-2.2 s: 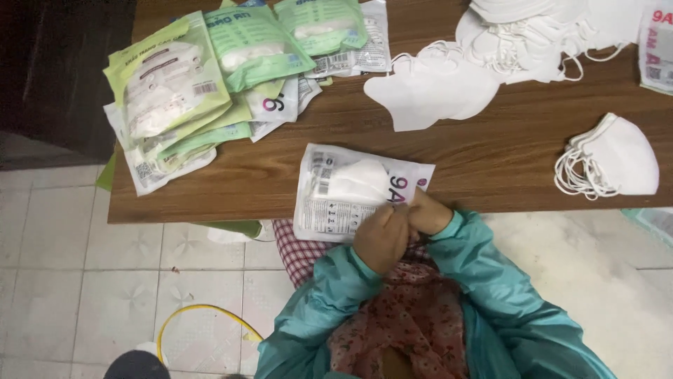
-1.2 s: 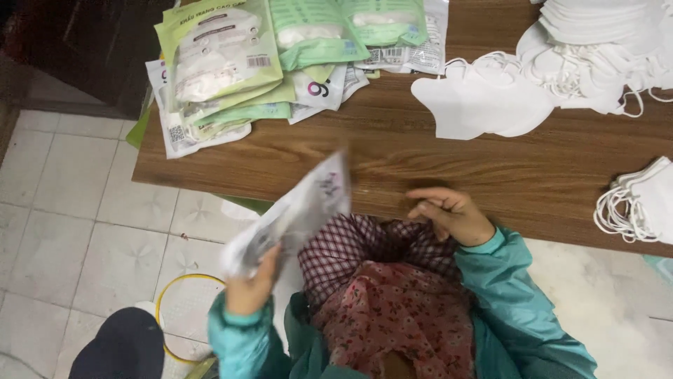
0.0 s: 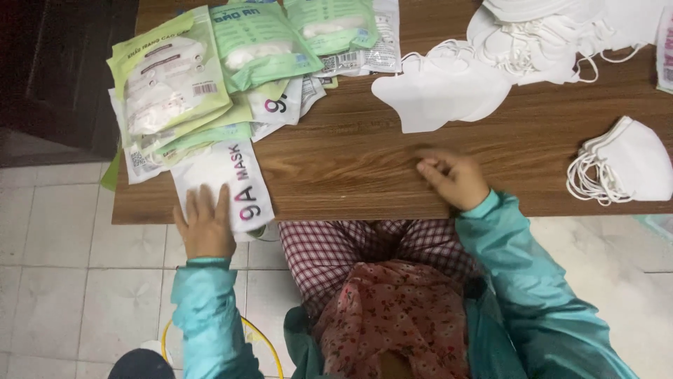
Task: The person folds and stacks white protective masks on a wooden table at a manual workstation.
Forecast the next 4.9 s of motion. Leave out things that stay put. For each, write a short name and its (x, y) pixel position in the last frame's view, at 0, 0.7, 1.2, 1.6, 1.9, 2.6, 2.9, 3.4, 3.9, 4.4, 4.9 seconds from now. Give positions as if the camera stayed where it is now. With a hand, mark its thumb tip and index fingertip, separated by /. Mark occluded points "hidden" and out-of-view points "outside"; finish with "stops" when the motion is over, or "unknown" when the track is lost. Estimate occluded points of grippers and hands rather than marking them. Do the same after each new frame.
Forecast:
white folded mask: (444, 95) (445, 108) (441, 130) (428, 197) (403, 219) (396, 192) (395, 192) (391, 191) hidden hidden hidden
white folded mask: hidden hidden hidden (476, 115) (476, 115) (469, 114) (468, 117) (470, 172) (401, 198) stops
left hand: (222, 226)/(225, 187) (292, 225)/(260, 199) (328, 218)/(317, 198) (339, 212)/(339, 197) (379, 204)/(383, 196) (370, 173)/(372, 165) (364, 171)/(373, 162) (363, 171)/(369, 165) (365, 174)/(370, 167) (370, 176)/(373, 167) (371, 175)/(374, 167)
right hand: (415, 167)/(418, 154) (420, 146)/(435, 114) (468, 139)/(461, 121) (448, 189)/(445, 173) (401, 204)/(398, 198) (462, 150)/(460, 131) (472, 147)/(461, 129) (498, 152)/(489, 140) (405, 172)/(404, 168) (404, 168)/(401, 167) (411, 164)/(407, 164)

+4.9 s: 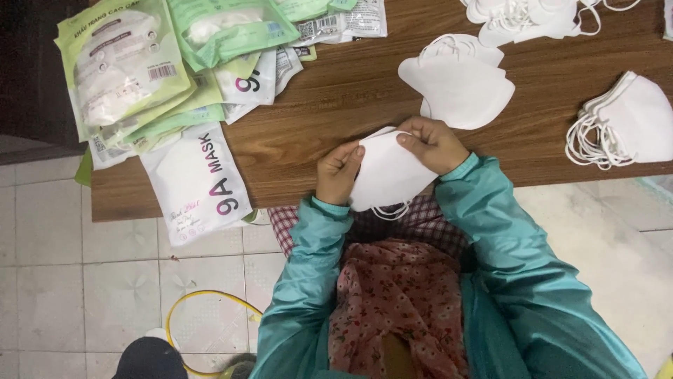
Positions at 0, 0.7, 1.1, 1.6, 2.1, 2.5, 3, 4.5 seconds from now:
white folded mask: (463, 92) (463, 92) (463, 92) (451, 95) (446, 95) (444, 93) (442, 82) (387, 171)
right hand: (400, 136)/(397, 137) (397, 138)/(397, 139) (407, 132)/(407, 123) (453, 130)/(453, 90) (461, 111)/(455, 102) (447, 127)/(446, 105) (469, 96)/(464, 69) (401, 136)/(400, 124)

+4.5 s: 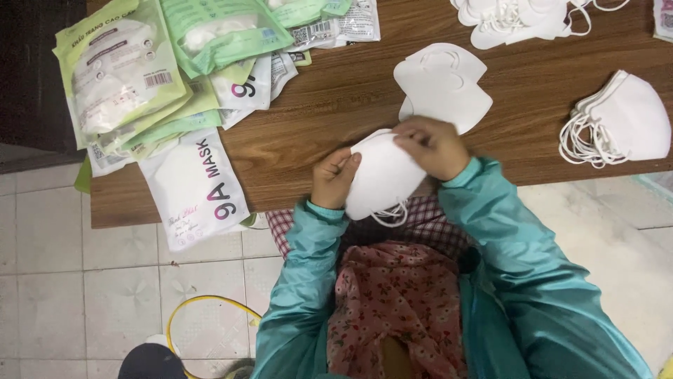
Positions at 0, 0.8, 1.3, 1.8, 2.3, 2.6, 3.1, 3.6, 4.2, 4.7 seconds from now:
white folded mask: (449, 96) (442, 91) (466, 119) (382, 176) (379, 174) (381, 170) (380, 169) hidden hidden hidden
white folded mask: hidden hidden hidden (445, 103) (445, 103) (442, 104) (461, 88) (394, 184) (377, 178) (382, 172)
right hand: (395, 141)/(394, 129) (454, 122)/(447, 111) (517, 96)/(514, 85) (391, 140)/(386, 140) (400, 135)/(398, 124) (437, 143)/(437, 116) (502, 93)/(503, 75) (397, 144)/(391, 137) (376, 141)/(374, 134) (414, 126)/(417, 103)

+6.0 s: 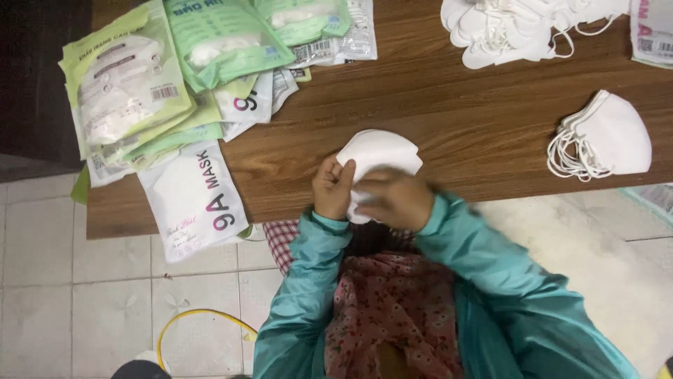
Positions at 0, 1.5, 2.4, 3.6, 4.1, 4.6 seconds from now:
white folded mask: (381, 163) (384, 167) (384, 175) stops
bunch of white masks: hidden outside (466, 85) (450, 118) stops
white folded mask: hidden hidden hidden hidden (445, 119) (466, 104)
right hand: (356, 206)/(352, 187) outside (483, 109)/(512, 86) (493, 94)/(492, 87) (467, 116)/(484, 98) (515, 85)/(520, 85)

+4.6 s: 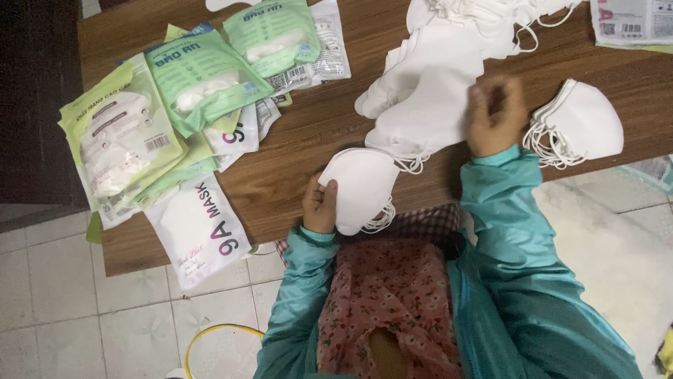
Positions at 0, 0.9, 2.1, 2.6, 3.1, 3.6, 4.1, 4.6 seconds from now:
bunch of white masks: (412, 128) (412, 128) (431, 109) (413, 118) (413, 120) (403, 124) stops
white folded mask: (431, 108) (361, 193) (353, 177) (354, 181) (356, 180) (356, 181) hidden hidden
white folded mask: hidden hidden hidden hidden (421, 115) (425, 106) (361, 184) (362, 183)
right hand: (475, 86)/(480, 86) (370, 160)/(371, 156) (463, 104)/(471, 94) (441, 100)/(450, 84) (443, 104)/(453, 94) (454, 101)/(463, 79) (371, 162)/(371, 147) (437, 119)/(459, 94)

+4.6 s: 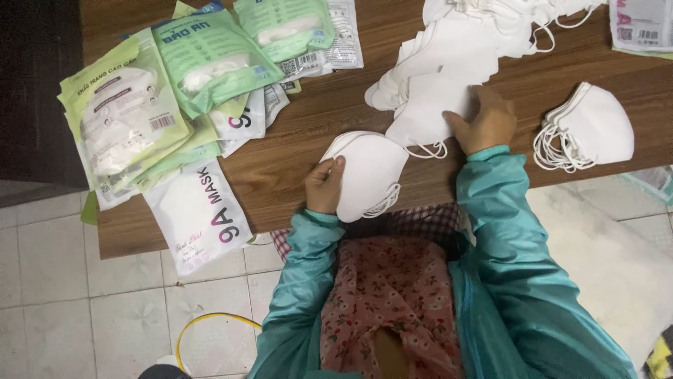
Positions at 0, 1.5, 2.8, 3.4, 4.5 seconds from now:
bunch of white masks: (433, 109) (433, 109) (371, 178) (363, 181) (359, 180)
white folded mask: (433, 109) (373, 174) hidden hidden hidden
white folded mask: hidden hidden (443, 62) (443, 62) (415, 119)
right hand: (449, 114)/(473, 89) (401, 137)/(407, 131) (392, 140)/(394, 134) (383, 140)/(384, 135) (450, 97)/(458, 90)

